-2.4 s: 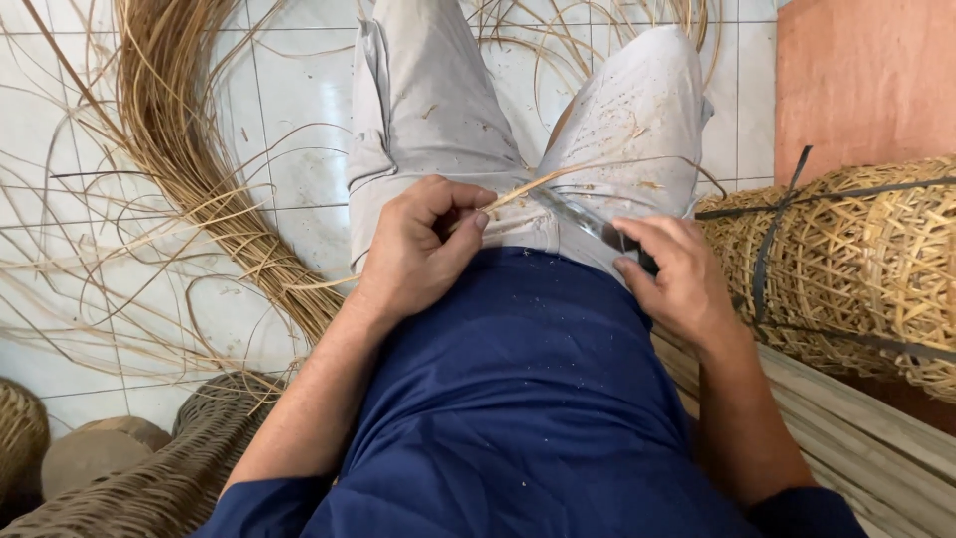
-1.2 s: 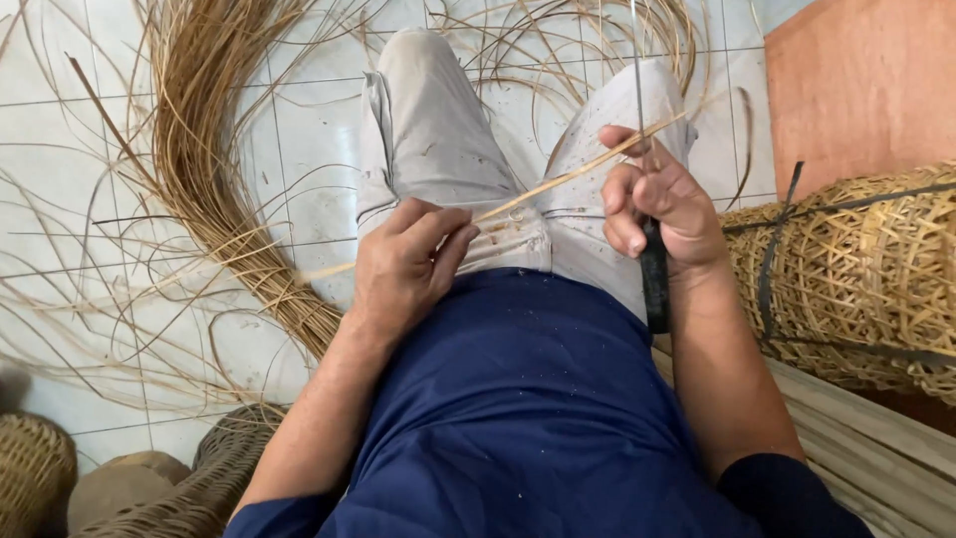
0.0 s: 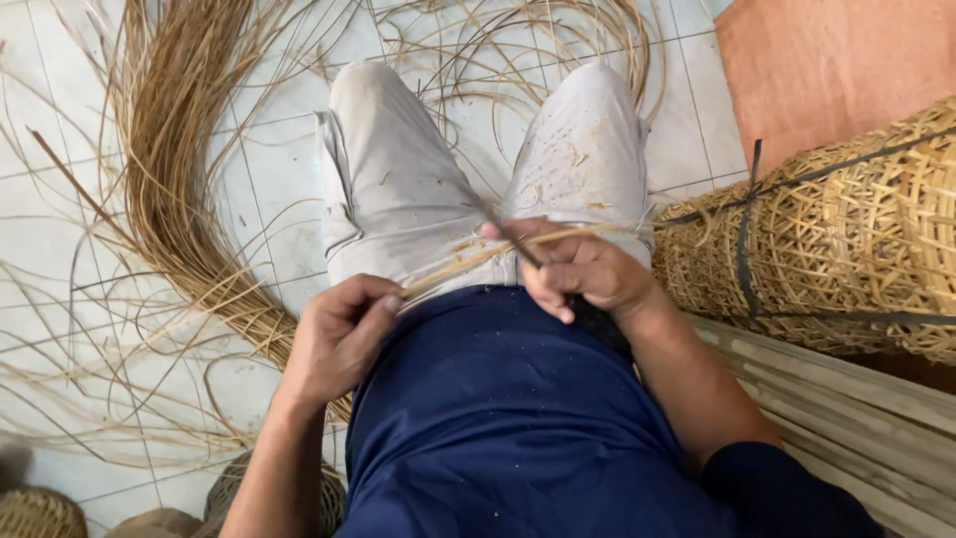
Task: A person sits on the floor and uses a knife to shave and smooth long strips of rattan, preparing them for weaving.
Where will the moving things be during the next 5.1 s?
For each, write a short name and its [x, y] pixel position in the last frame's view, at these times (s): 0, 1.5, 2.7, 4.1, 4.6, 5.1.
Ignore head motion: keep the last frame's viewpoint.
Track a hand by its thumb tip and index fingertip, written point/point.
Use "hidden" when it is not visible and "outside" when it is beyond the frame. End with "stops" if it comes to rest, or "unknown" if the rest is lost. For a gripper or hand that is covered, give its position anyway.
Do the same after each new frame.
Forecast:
black-handled knife: [535, 260] [615, 191] [565, 188] [469, 257] stops
long thin rattan strip: [485, 256] [540, 213] [460, 169] [524, 208] [526, 215] [523, 219]
left hand: [395, 299]/[405, 300] [421, 301]/[426, 300] [398, 260]/[403, 248] [498, 275]/[503, 285] [490, 265]/[486, 278] [490, 277]/[495, 269]
right hand: [537, 280]/[493, 229] [626, 177]/[572, 155] [555, 222]/[558, 161] [502, 301]/[474, 219] [501, 287]/[480, 213] [503, 296]/[475, 214]

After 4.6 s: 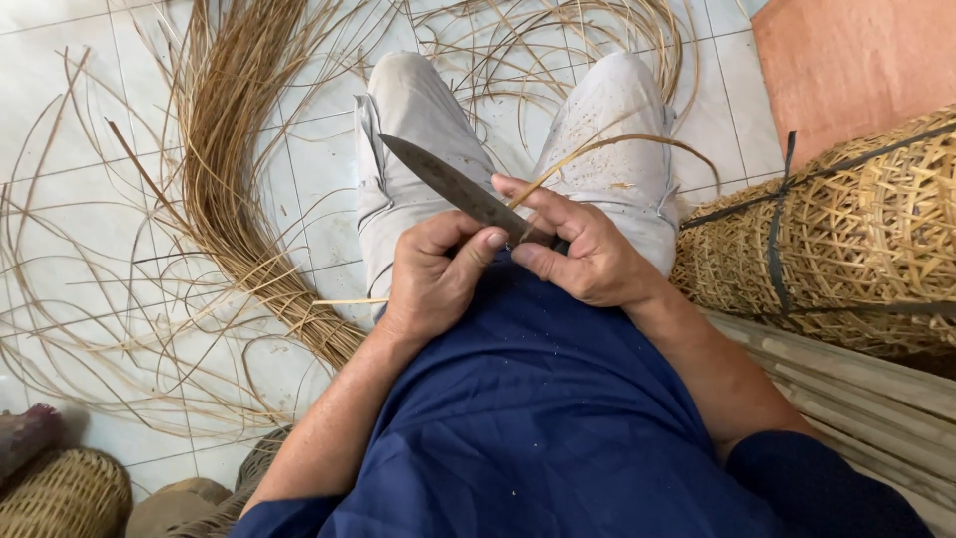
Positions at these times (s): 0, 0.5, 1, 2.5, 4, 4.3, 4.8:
black-handled knife: [493, 212] [490, 218] [484, 219] [572, 201] [520, 215] [508, 218] [505, 216]
long thin rattan strip: [541, 179] [537, 182] [533, 177] [541, 176] [567, 181] [553, 172] [547, 177]
left hand: [505, 225]/[502, 239] [504, 234]/[510, 228] [495, 237]/[509, 226] [478, 239]/[482, 238] [530, 219]/[538, 211] [525, 223]/[526, 230] [524, 228]/[529, 225]
right hand: [517, 251]/[497, 178] [518, 259]/[493, 179] [514, 261]/[496, 173] [572, 216]/[537, 156] [532, 243]/[504, 178] [530, 251]/[505, 176] [526, 254]/[503, 170]

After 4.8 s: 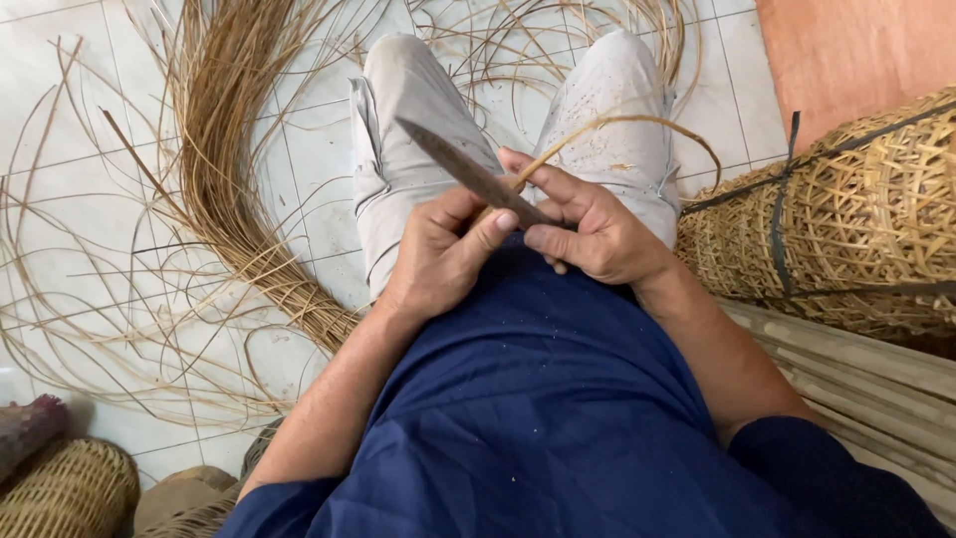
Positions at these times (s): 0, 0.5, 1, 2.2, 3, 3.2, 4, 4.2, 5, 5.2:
black-handled knife: [502, 197] [499, 200] [629, 146] [589, 153] [656, 136] [589, 207] [547, 183] [509, 228] [499, 206] [498, 206]
long thin rattan strip: [544, 157] [547, 169] [561, 142] [591, 105] [610, 106] [616, 136] [607, 101] [579, 110] [564, 111] [557, 106]
left hand: [520, 209]/[526, 206] [515, 209]/[516, 211] [475, 227]/[483, 218] [481, 216]/[488, 220] [486, 228]/[492, 222] [485, 228]/[489, 222] [493, 225]/[500, 229] [491, 227]/[497, 230] [506, 206]/[505, 219] [507, 208]/[504, 222]
right hand: [523, 236]/[499, 150] [521, 238]/[500, 165] [625, 137]/[605, 86] [593, 175]/[567, 113] [651, 130]/[615, 65] [603, 189]/[563, 120] [546, 219]/[518, 168] [518, 253]/[481, 198] [514, 239]/[491, 165] [515, 240]/[488, 166]

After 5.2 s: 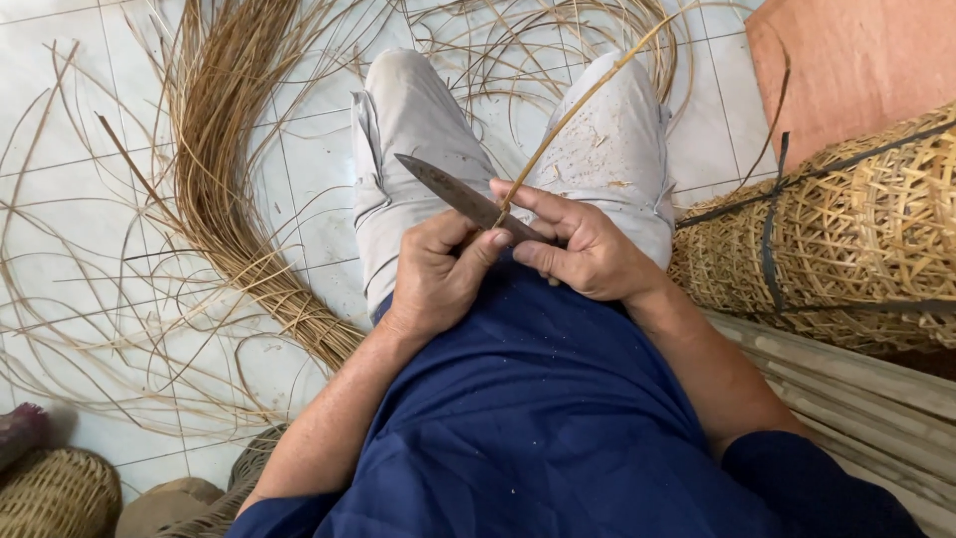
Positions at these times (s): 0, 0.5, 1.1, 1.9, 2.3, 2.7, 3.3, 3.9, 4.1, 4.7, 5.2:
black-handled knife: [500, 221] [497, 223] [578, 174] [604, 146] [608, 162] [574, 194] [537, 216] [609, 174] [566, 207] [594, 174] [487, 233]
long thin rattan strip: [560, 126] [571, 134] [566, 127] [574, 130] [579, 130] [579, 133] [646, 126] [632, 109] [651, 126] [592, 93] [596, 103]
left hand: [510, 223]/[506, 237] [512, 221]/[518, 224] [485, 213]/[495, 208] [489, 228]/[503, 224] [492, 227]/[501, 217] [496, 228]/[506, 228] [485, 236]/[491, 245] [491, 238]/[496, 246] [493, 242]/[493, 240] [482, 228]/[495, 234] [490, 226]/[509, 233]
right hand: [517, 255]/[492, 182] [518, 257]/[497, 179] [574, 199]/[552, 142] [612, 167]/[585, 95] [606, 172]/[575, 103] [587, 184]/[555, 135] [549, 239]/[519, 189] [587, 194]/[562, 128] [571, 215]/[535, 175] [590, 184]/[558, 113] [515, 262]/[481, 198]

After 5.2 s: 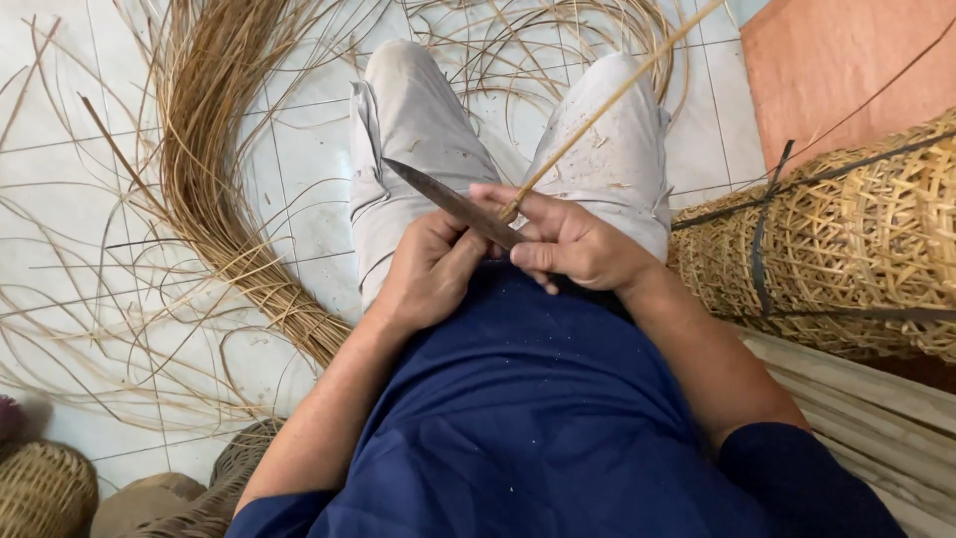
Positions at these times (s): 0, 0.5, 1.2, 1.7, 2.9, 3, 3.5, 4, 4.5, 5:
black-handled knife: [493, 229] [529, 199] [532, 197] [497, 215] [499, 212] [496, 215] [567, 196] [541, 191] [536, 197] [620, 153]
long thin rattan strip: [609, 103] [570, 85] [612, 103] [611, 106] [601, 102] [591, 101] [612, 111] [646, 109] [603, 114] [624, 113]
left hand: [497, 222]/[515, 230] [486, 237]/[503, 217] [486, 230]/[495, 236] [518, 217]/[516, 235] [503, 222]/[501, 231] [509, 220]/[508, 227] [506, 228]/[509, 223] [490, 214]/[486, 198] [463, 200]/[444, 171] [483, 237]/[482, 240]
right hand: [520, 259]/[488, 193] [542, 224]/[513, 170] [538, 221]/[512, 159] [517, 248]/[494, 174] [516, 243]/[496, 170] [516, 250]/[496, 170] [568, 210]/[543, 151] [550, 215]/[529, 175] [548, 227]/[524, 184] [627, 162]/[593, 116]

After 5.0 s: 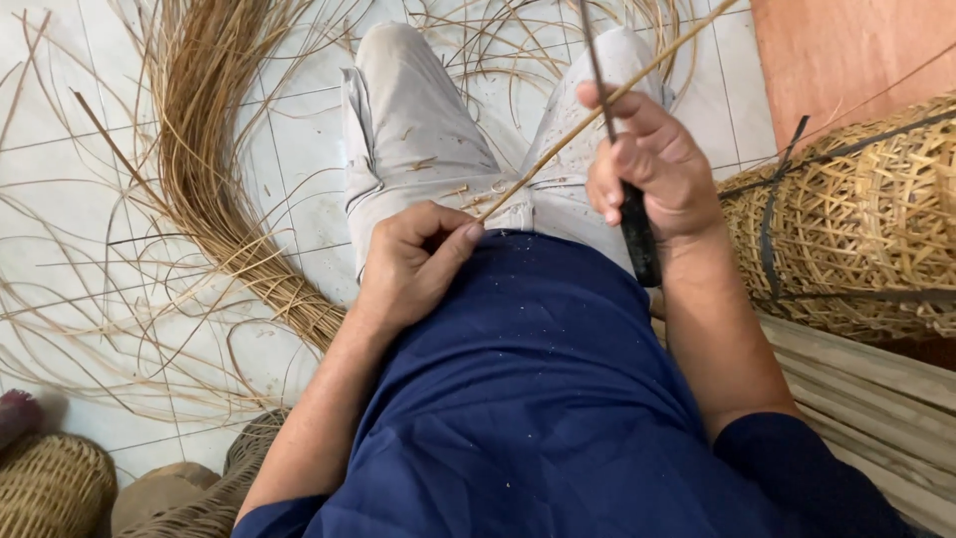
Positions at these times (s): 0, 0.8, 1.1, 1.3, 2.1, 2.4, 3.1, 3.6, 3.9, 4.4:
black-handled knife: [612, 138] [601, 146] [580, 143] [511, 210] [570, 191] [633, 134] [565, 181] [566, 186] [596, 126] [516, 237]
long thin rattan strip: [615, 94] [629, 67] [690, 77] [692, 101] [635, 84] [630, 77] [624, 84] [598, 81] [575, 75] [516, 159]
left hand: [474, 230]/[474, 233] [476, 228]/[476, 242] [479, 234]/[479, 247] [486, 230]/[485, 244] [491, 221]/[492, 238] [484, 234]/[486, 250] [486, 223]/[492, 245] [495, 230]/[498, 245] [472, 224]/[479, 239] [388, 169]/[399, 143]
right hand: [619, 147]/[583, 99] [601, 176]/[581, 92] [578, 163]/[550, 123] [525, 238]/[494, 187] [540, 217]/[505, 159] [629, 125]/[603, 67] [551, 214]/[518, 157] [569, 199]/[525, 134] [602, 138]/[574, 81] [525, 243]/[514, 250]

